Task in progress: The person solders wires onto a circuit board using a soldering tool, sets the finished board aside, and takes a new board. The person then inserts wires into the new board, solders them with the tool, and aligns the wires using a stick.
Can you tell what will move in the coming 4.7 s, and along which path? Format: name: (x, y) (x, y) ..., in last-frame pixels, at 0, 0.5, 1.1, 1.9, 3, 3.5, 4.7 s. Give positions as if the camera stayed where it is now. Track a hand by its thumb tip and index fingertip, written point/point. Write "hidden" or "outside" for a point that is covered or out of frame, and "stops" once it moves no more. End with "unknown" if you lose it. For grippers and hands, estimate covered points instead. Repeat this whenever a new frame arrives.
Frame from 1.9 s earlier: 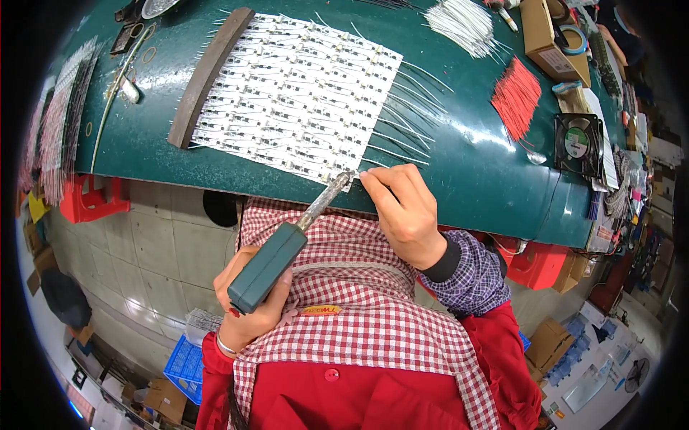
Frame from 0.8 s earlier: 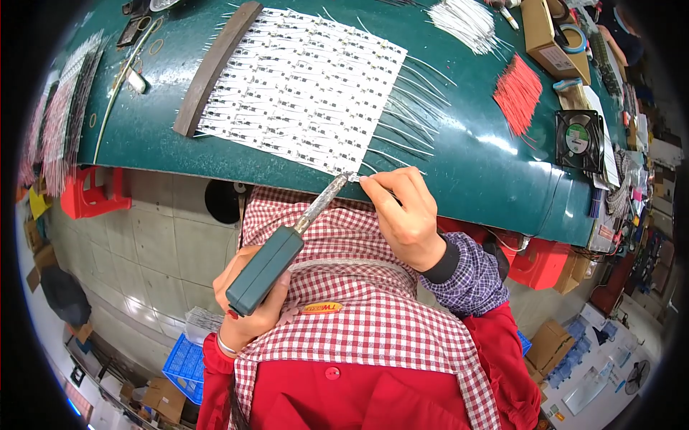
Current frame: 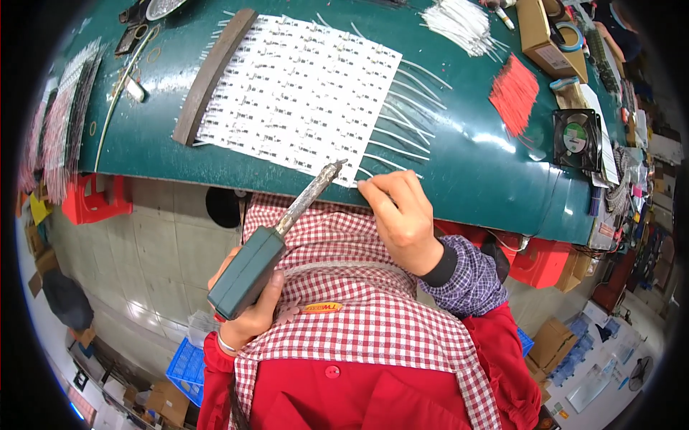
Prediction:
dark green soldering gun: (262, 253) (237, 208) (236, 192) (245, 182) (318, 125) (314, 130) (314, 146)
small bunch of white wires: (358, 182) (430, 32) hidden hidden hidden hidden hidden
small bunch of red wires: hidden hidden (507, 89) hidden (397, 85) (396, 84) hidden
left hand: (275, 279)/(265, 260) (261, 237)/(247, 212) (253, 219)/(242, 195) (264, 211)/(254, 177) (317, 157)/(313, 138) (313, 161)/(309, 147) (309, 180)/(307, 162)
right hand: (374, 205)/(367, 186) (441, 42)/(435, 34) (511, 93)/(513, 89) (480, 95)/(478, 89) (416, 101)/(409, 79) (413, 102)/(407, 77) unknown

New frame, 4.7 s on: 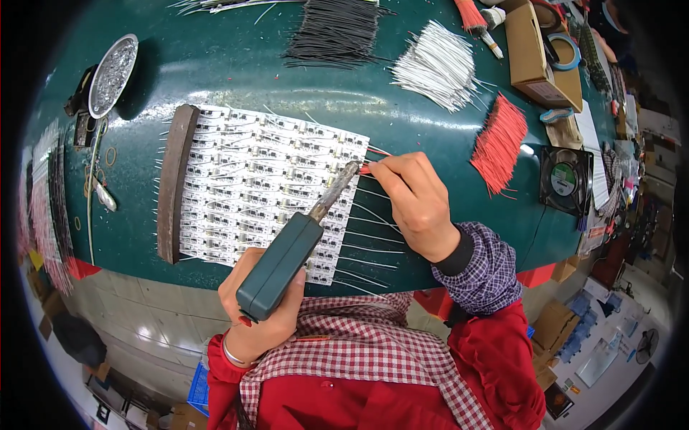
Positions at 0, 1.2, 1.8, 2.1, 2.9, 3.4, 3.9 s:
dark green soldering gun: (293, 243) (292, 256) (276, 271) (285, 271) (278, 277) (280, 284) (287, 281)
small bunch of red wires: hidden (360, 180) (362, 195) (359, 193) (358, 193) (355, 207) (353, 206)
left hand: (294, 277)/(289, 264) (294, 287)/(289, 272) (286, 299)/(277, 281) (291, 300)/(284, 284) (288, 304)/(280, 289) (288, 309)/(281, 293) (292, 306)/(286, 294)

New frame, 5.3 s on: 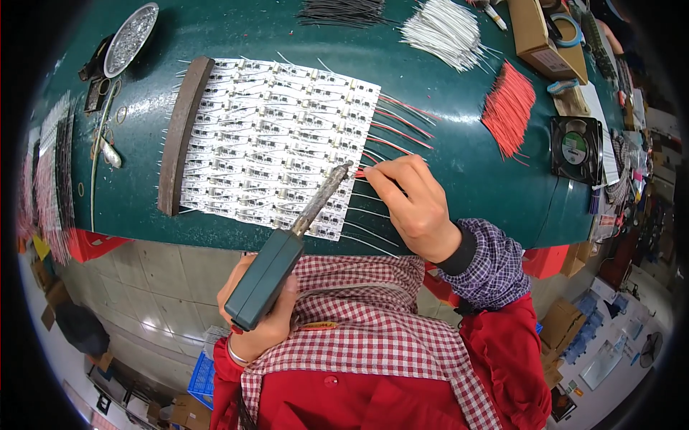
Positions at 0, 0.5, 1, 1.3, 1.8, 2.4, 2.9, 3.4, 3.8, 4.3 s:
dark green soldering gun: (278, 257) (278, 263) (284, 264) (281, 266) (274, 271) (284, 274) (272, 280) (278, 285) (282, 282) (272, 288)
small bunch of red wires: (361, 173) (360, 183) (358, 184) (358, 183) (357, 196) (355, 198) (355, 199) (350, 210) (351, 209) (350, 220)
left hand: (289, 285)/(281, 269) (286, 290)/(278, 271) (290, 292)/(284, 275) (290, 293)/(282, 279) (284, 298)/(275, 281) (290, 300)/(284, 286) (284, 305)/(275, 290) (286, 310)/(279, 294) (288, 307)/(281, 295) (283, 314)/(274, 300)
right hand: (384, 195)/(372, 170) (382, 203)/(372, 181) (381, 203)/(368, 182) (381, 203)/(368, 181) (379, 211)/(369, 194) (377, 216)/(365, 199) (378, 217)/(365, 199) (373, 226)/(362, 210) (374, 225)/(362, 209) (372, 232)/(361, 220)

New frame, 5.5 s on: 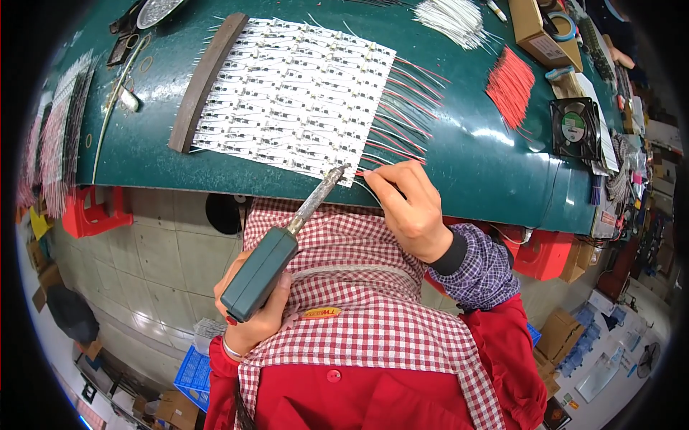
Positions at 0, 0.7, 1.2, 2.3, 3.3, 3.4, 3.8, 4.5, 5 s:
dark green soldering gun: (273, 254) (268, 261) (278, 260) (141, 138) (147, 110) stops
long thin pale stick: (111, 105) (111, 105) (111, 105) (111, 105) (116, 102) (115, 101) (103, 119) (282, 219) (292, 188)
small bunch of red wires: (361, 173) (361, 187) (360, 185) hidden (509, 92) (509, 89) hidden hidden hidden
left hand: (282, 283)/(274, 266) (278, 286)/(269, 269) (284, 288)/(278, 271) (151, 163)/(165, 157) (125, 133)/(114, 130) (119, 131)/(109, 130) (100, 151)/(98, 158) (263, 275)/(269, 265) (276, 252)/(274, 241)
right hand: (380, 192)/(372, 173) (379, 207)/(369, 188) (377, 204)/(367, 186) (490, 169)/(489, 162) (512, 97)/(512, 86) (509, 95)/(510, 84) (459, 89)/(453, 73) (366, 127)/(361, 116) (366, 129)/(361, 117)

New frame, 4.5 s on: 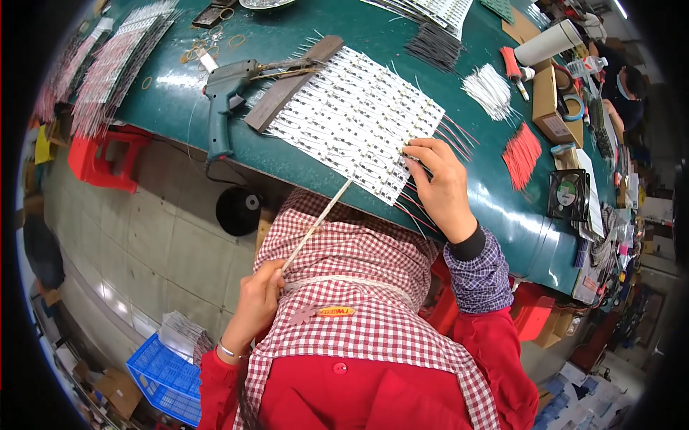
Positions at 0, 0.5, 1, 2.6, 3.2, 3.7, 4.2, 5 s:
long thin pale stick: (320, 219) (344, 192) (363, 166) (388, 140) (394, 139) (403, 146) (399, 145) (418, 140)
tan rubber band: hidden (334, 202) (341, 187) (347, 189) (357, 187) (372, 188) (374, 179) (394, 167)
left hand: (279, 270)/(286, 263) (302, 249)/(303, 239) (328, 212)/(326, 203) (344, 214)/(340, 203) (356, 212)/(362, 186) (359, 219)/(382, 183) (355, 223)/(379, 173) (356, 218)/(377, 168)
right hand: (410, 162)/(410, 152) (409, 163)/(409, 153) (407, 165)/(408, 156) (418, 86)/(421, 87) (416, 92)/(418, 92) (416, 109)/(423, 107) (410, 112)/(415, 107) (440, 94)/(434, 88)

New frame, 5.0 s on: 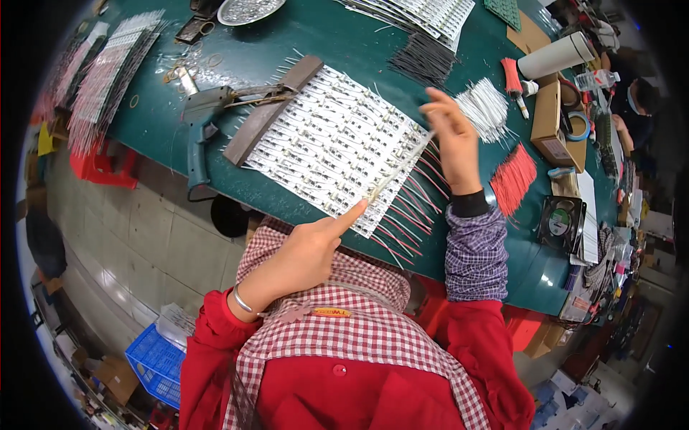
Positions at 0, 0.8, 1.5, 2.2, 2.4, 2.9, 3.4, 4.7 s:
dark green soldering gun: (209, 104) (209, 104) (209, 104) (209, 104) (209, 104) (209, 107) (205, 118) (344, 141)
long thin pale stick: (398, 168) (311, 125) (326, 144) (323, 156) stops
small bunch of black wires: hidden hidden (418, 63) (422, 60) (426, 59) (413, 86) (413, 108) (412, 129)
left hand: (333, 243)/(355, 196) (264, 218)/(271, 172) (287, 197)/(281, 172) (197, 130)/(177, 120) (201, 135)/(179, 122) (206, 156)/(184, 140) (214, 185)/(225, 148) (345, 192)/(336, 179)
right hand: (428, 115)/(422, 107) (453, 124)/(449, 123) (419, 74)/(426, 63) (428, 67)/(427, 60) (432, 65)/(431, 59) (425, 101)/(426, 101) (428, 123)/(420, 110) (425, 146)/(419, 126)

